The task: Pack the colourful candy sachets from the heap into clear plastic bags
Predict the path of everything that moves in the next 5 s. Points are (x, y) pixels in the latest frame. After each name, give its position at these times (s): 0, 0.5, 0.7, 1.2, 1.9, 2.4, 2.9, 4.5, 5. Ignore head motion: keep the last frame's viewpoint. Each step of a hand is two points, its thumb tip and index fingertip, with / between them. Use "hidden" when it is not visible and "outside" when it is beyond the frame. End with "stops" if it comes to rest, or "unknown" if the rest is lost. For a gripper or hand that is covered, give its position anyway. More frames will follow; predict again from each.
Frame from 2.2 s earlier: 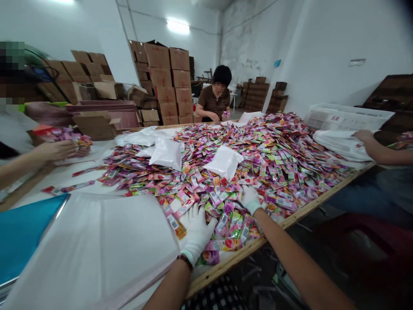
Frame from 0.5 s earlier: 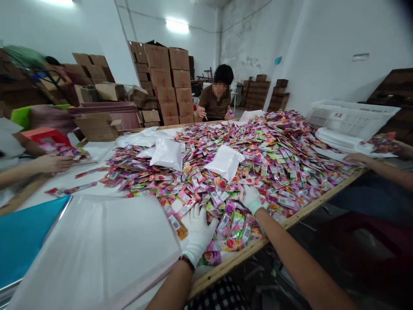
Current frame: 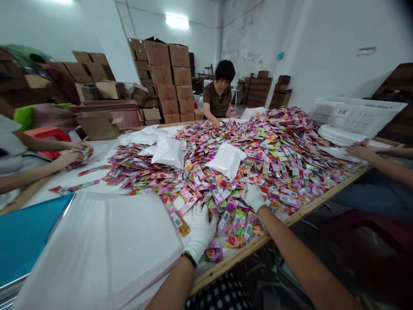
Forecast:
right hand: (242, 192)/(244, 185) (243, 193)/(244, 185) (244, 191)/(244, 184) (244, 191)/(244, 188) (245, 191)/(244, 187) (244, 191)/(244, 187) (245, 190)/(245, 190) (227, 200)/(225, 186) (225, 202)/(224, 189)

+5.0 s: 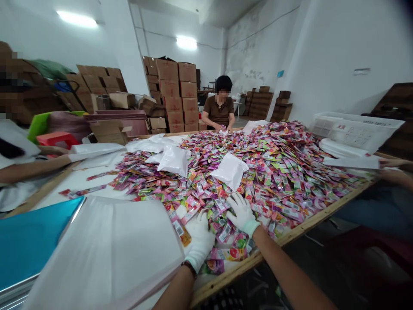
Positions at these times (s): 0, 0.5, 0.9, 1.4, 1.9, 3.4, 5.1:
filled white mailer pouch: (230, 171) (239, 171) stops
handful of candy sachets: hidden hidden hidden (193, 226) (211, 233) hidden (214, 226)
left hand: (208, 225)/(208, 211) (203, 212)/(203, 209) (196, 223)/(196, 223) (198, 229)/(198, 231) (213, 238)/(213, 237) unknown
right hand: (227, 212)/(226, 199) (235, 210)/(235, 198) (245, 221)/(238, 210) (229, 208)/(222, 207) (221, 226)/(221, 223) (232, 197)/(232, 194) unknown

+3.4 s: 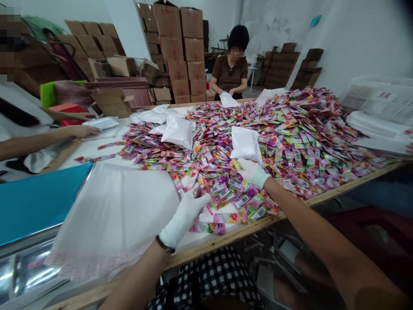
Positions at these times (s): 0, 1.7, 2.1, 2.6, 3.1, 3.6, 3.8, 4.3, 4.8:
handful of candy sachets: hidden (215, 196) (220, 224) (206, 210) (213, 206) (211, 206) (210, 209) (224, 202) (233, 192)

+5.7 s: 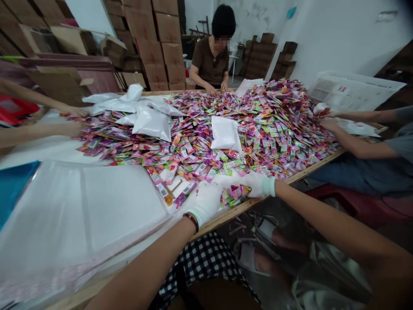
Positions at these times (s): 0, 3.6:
left hand: (216, 194)/(218, 193) (139, 222)/(139, 217)

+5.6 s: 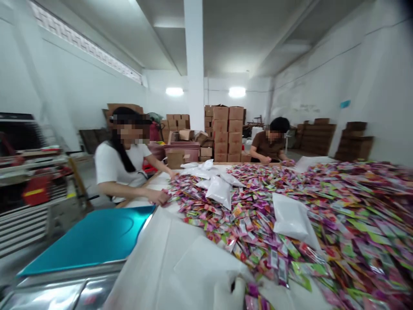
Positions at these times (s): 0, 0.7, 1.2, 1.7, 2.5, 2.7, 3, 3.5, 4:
handful of candy sachets: hidden hidden (262, 293) (262, 293) (271, 303) (267, 302) (265, 295) (262, 301) (266, 302)
empty white bubble mailer: (205, 271) (209, 268) (211, 262) (209, 265) (206, 255) (206, 258) (206, 259) (204, 255) (205, 251)
left hand: (238, 282)/(246, 285) (252, 295)/(253, 281) (256, 299)/(258, 295) (243, 264)/(246, 271) (253, 284)/(254, 279) (251, 281)/(253, 276) (250, 281)/(253, 280) (248, 284)/(250, 277) (250, 287)/(251, 282)

